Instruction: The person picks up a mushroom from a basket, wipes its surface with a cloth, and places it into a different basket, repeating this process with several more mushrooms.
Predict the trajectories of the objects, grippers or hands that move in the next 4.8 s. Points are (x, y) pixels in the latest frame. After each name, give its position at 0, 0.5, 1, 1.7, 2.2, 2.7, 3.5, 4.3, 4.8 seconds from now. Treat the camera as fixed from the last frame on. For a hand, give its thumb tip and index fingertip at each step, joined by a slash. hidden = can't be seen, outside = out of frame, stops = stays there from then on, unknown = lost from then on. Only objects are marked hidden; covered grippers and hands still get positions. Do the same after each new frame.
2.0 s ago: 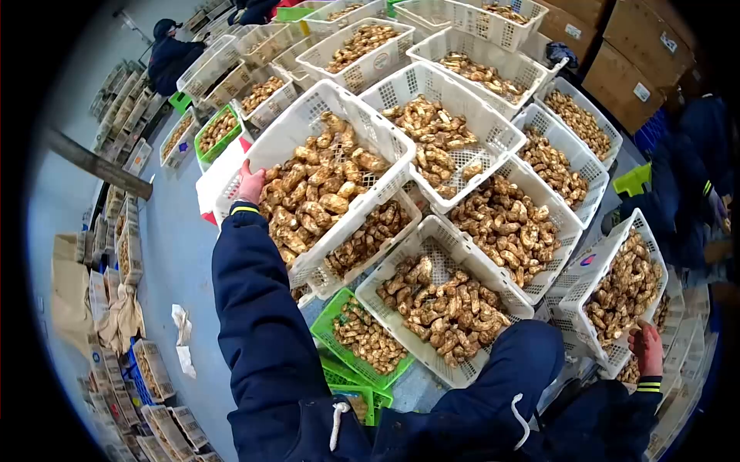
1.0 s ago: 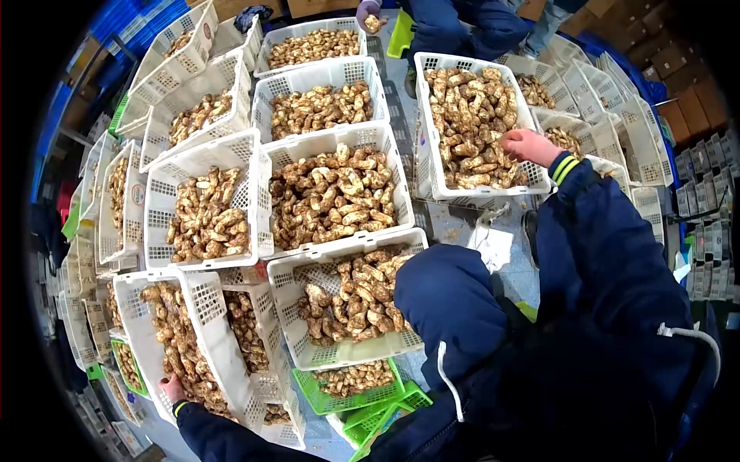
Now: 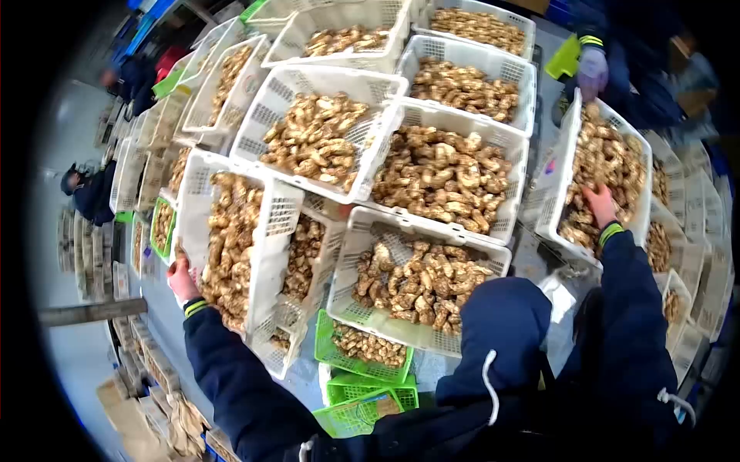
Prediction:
white plastic basket of mushrooms: (235, 243) (231, 261) stops
mushroom with a round brown cap: (591, 194) (615, 208) (665, 292) (644, 290) (450, 314) (435, 273) hidden hidden hidden
pale thick-stemmed mushroom: hidden hidden hidden hidden hidden (582, 205) (656, 312) (552, 315) (316, 285)
left hand: (182, 252)/(178, 256) (232, 139)/(252, 130) (654, 310)/(647, 289) (651, 299)/(642, 289) (460, 317)/(456, 304) (437, 276)/(442, 270) (653, 309)/(644, 296) (535, 313)/(572, 295) (293, 284)/(311, 271)
right hand: (582, 184)/(592, 177) (629, 200)/(622, 179) (680, 309)/(682, 275) (691, 261)/(684, 248) (603, 207)/(600, 203) (580, 210)/(589, 196) (668, 312)/(679, 295) (619, 247)/(622, 235) (606, 250)/(607, 241)

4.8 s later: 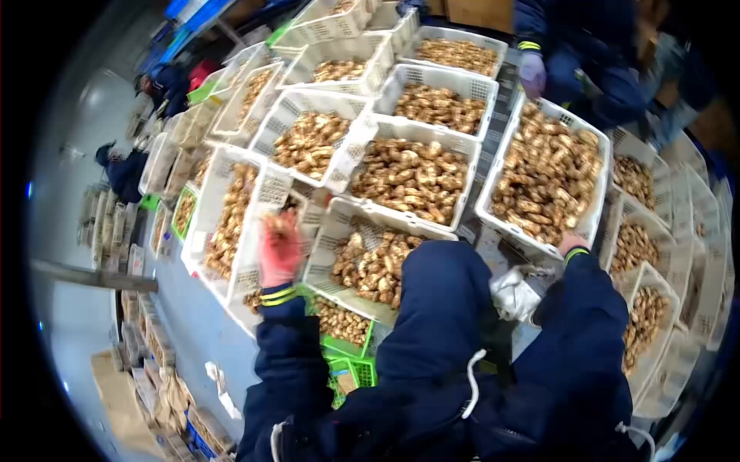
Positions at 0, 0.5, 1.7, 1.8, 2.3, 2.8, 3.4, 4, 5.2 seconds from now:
small pale mushroom: hidden hidden hidden (540, 231) (572, 206) (532, 249) hidden hidden hidden
long mushroom with a wide cap: hidden hidden hidden hidden hidden hidden hidden (559, 240) (535, 238)
left hand: (264, 220)/(277, 214) (438, 208)/(469, 205) (496, 213)/(523, 214) (513, 226)/(538, 230) (538, 233)/(545, 231) (524, 228)/(535, 235) (517, 220)/(526, 217) (523, 223)/(531, 222) (537, 251)/(530, 245)
right hand: (560, 240)/(564, 233) (580, 215)/(580, 187) (548, 234)/(545, 230) (540, 232)/(538, 231) (593, 213)/(581, 203) (565, 227)/(566, 221) (558, 243)/(560, 241) (566, 235)/(573, 224) (547, 236)/(534, 237)

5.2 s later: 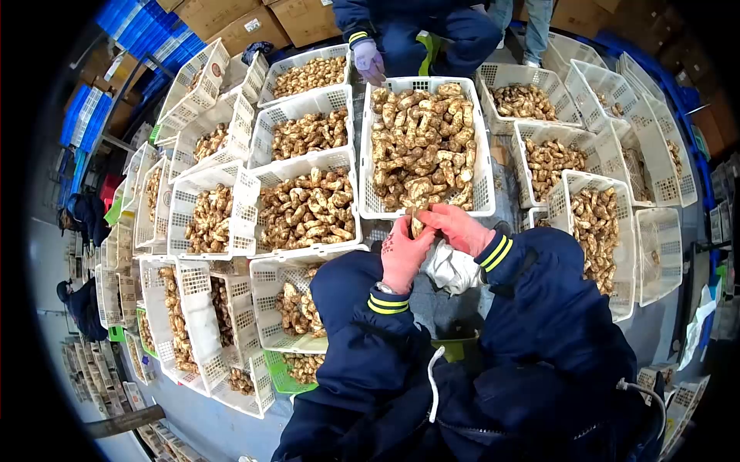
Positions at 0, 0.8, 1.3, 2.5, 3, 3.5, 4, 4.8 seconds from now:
long mushroom with a wide cap: (415, 215) (352, 233) (402, 220) (419, 210) (400, 206) (415, 193) (400, 196) (417, 188)
left hand: (426, 225)/(418, 223) (346, 235)/(369, 239) (412, 233)/(412, 241) (401, 220)/(422, 225) (407, 226)/(418, 227) (410, 223)/(429, 229) (404, 227)/(412, 224) (399, 225)/(410, 224)
right hand: (421, 208)/(412, 215) (450, 168)/(443, 166) (420, 193)/(404, 193) (426, 186)/(410, 174) (414, 201)/(405, 209) (420, 193)/(408, 202) (404, 215)/(395, 220) (431, 187)/(418, 193)

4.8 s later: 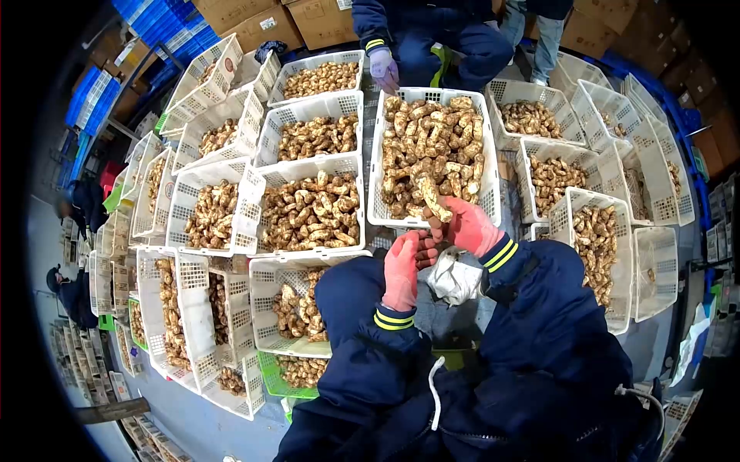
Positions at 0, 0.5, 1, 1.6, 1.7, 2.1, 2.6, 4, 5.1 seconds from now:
long mushroom with a wide cap: (430, 196) (407, 183) (229, 162) hidden hidden hidden hidden hidden hidden
stout mushroom with a dark brown cap: hidden hidden hidden hidden hidden hidden hidden (425, 164) (438, 227)
left hand: (411, 232)/(421, 231) (398, 240)/(410, 233) (287, 291)/(304, 279) (375, 264)/(394, 257) (400, 254)/(417, 251) (421, 230)/(433, 234) (417, 237)/(427, 239) (425, 237)/(434, 234) (445, 234)/(447, 218)
right hand: (444, 196)/(431, 201) (409, 195)/(411, 197) (251, 162)/(254, 152) (381, 149)/(378, 154) (428, 140)/(423, 144) (448, 174)/(447, 167) (417, 192)/(410, 187) (421, 157)/(426, 156) (468, 202)/(457, 196)

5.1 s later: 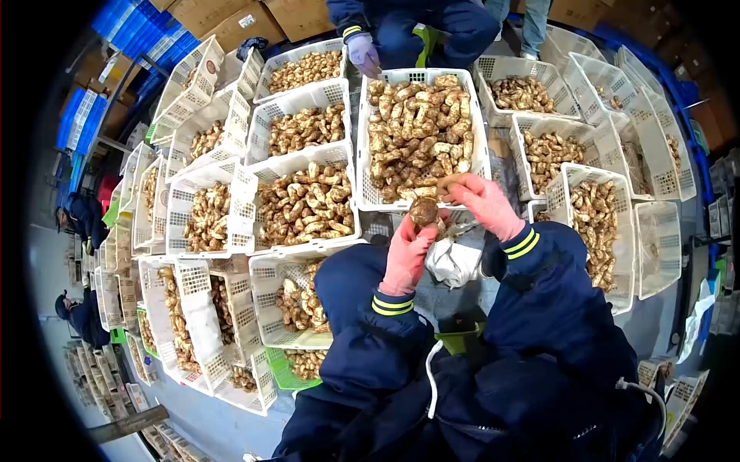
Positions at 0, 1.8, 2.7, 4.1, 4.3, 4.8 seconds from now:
stout mushroom with a dark brown cap: (424, 214) (284, 337) (453, 221) (458, 179) (441, 190) (419, 217)
left hand: (432, 222)/(434, 204) (286, 333)/(287, 321) (470, 226)/(464, 206) (437, 214)/(446, 208) (434, 208)/(441, 201) (430, 211)/(434, 208)
right hand: (454, 187)/(443, 180) (375, 179)/(368, 176) (456, 217)/(447, 205) (461, 195)/(450, 179) (451, 207)/(446, 181) (462, 201)/(451, 187)

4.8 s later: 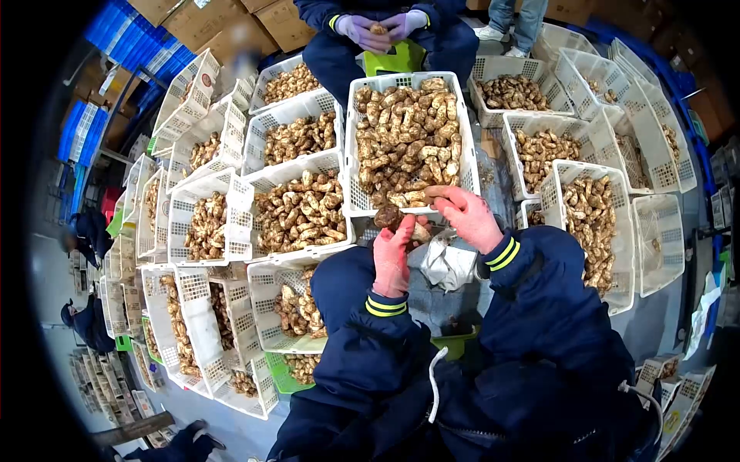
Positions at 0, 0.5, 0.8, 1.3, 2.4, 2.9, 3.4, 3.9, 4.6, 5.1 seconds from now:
stout mushroom with a dark brown cap: (399, 222) (402, 215) (440, 186) (416, 198) (442, 161) (443, 172) (434, 168) (394, 219) (389, 223) (382, 231)
left hand: (409, 215)/(414, 212) (398, 220)/(412, 213) (397, 215)/(412, 212) (418, 232)/(420, 216) (408, 218)/(420, 219) (409, 219)/(420, 220) (410, 218)/(419, 217) (389, 216)/(401, 205) (406, 217)/(400, 207) (387, 222)/(386, 211)
right hand: (441, 204)/(430, 190) (415, 230)/(418, 207) (439, 192)/(440, 186) (430, 219)/(426, 176) (448, 178)/(454, 152) (454, 172)/(437, 168) (436, 188)/(441, 178) (421, 216)/(414, 200) (432, 204)/(429, 198) (450, 248)/(453, 241)

